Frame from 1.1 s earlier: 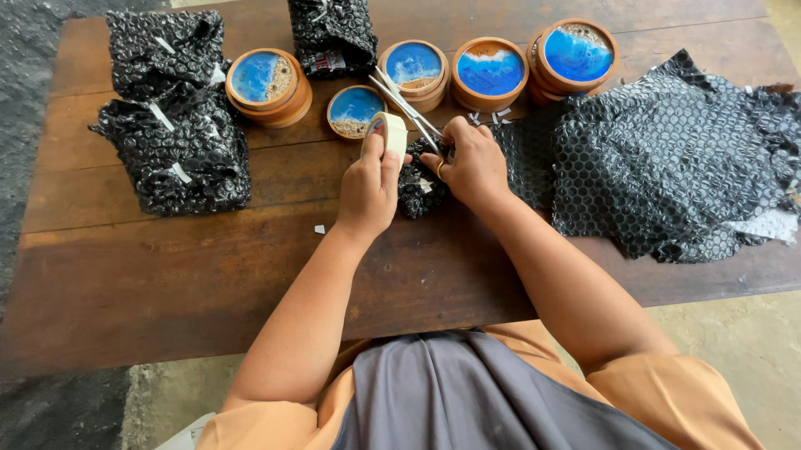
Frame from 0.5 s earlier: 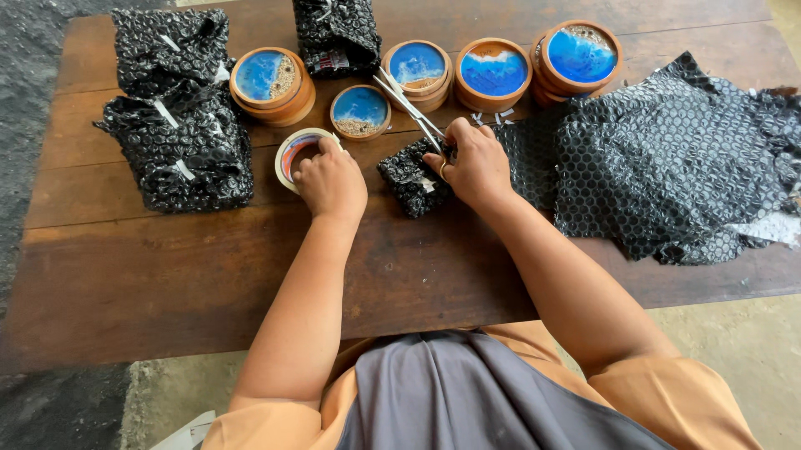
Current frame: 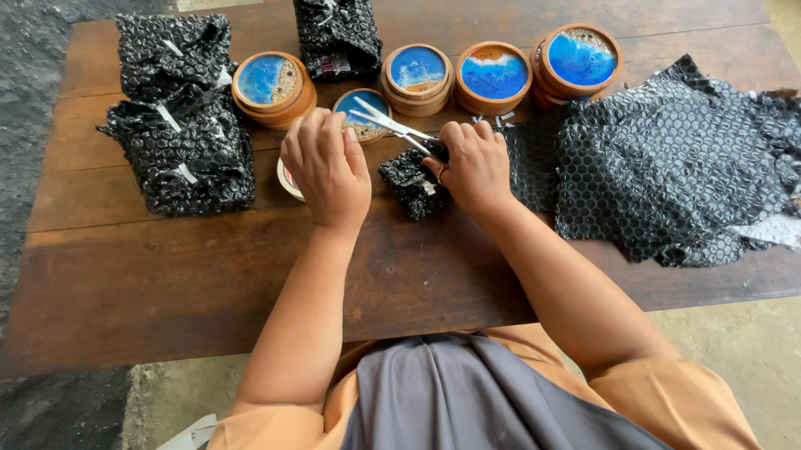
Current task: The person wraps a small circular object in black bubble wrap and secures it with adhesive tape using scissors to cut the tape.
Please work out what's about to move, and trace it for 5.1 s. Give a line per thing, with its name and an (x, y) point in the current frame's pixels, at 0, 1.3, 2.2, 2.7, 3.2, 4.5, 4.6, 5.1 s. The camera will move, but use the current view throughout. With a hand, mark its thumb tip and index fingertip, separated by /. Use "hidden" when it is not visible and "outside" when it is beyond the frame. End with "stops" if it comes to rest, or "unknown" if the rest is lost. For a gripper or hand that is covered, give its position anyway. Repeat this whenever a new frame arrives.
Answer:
metal scissors with gold handles: (403, 131) (404, 133) (479, 156) (474, 152) (443, 154) stops
small black bubble-wrapped bundle: (416, 183) (425, 186) (431, 176) (430, 176) (428, 178) stops
left hand: (348, 131)/(341, 114) (408, 160)/(405, 163) (401, 157)/(400, 162) (402, 158)/(401, 161) (403, 159)/(402, 161) (409, 185)/(410, 145) (409, 184)/(408, 141) (409, 185)/(416, 144)
right hand: (428, 163)/(451, 144) (429, 166)/(447, 145) (492, 201)/(519, 156) (490, 197)/(518, 165) (445, 155)/(446, 149) (423, 164)/(427, 172) (422, 165)/(428, 172) (414, 167)/(433, 177)

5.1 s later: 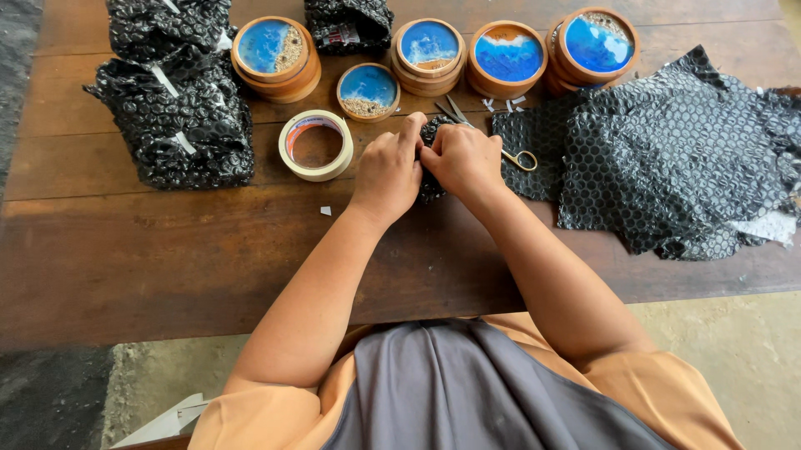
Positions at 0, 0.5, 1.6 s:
left hand: (414, 167)/(424, 124) (419, 168)/(426, 128) (410, 141)/(384, 112)
right hand: (420, 149)/(439, 160) (441, 152)/(442, 145) (448, 136)/(447, 121)

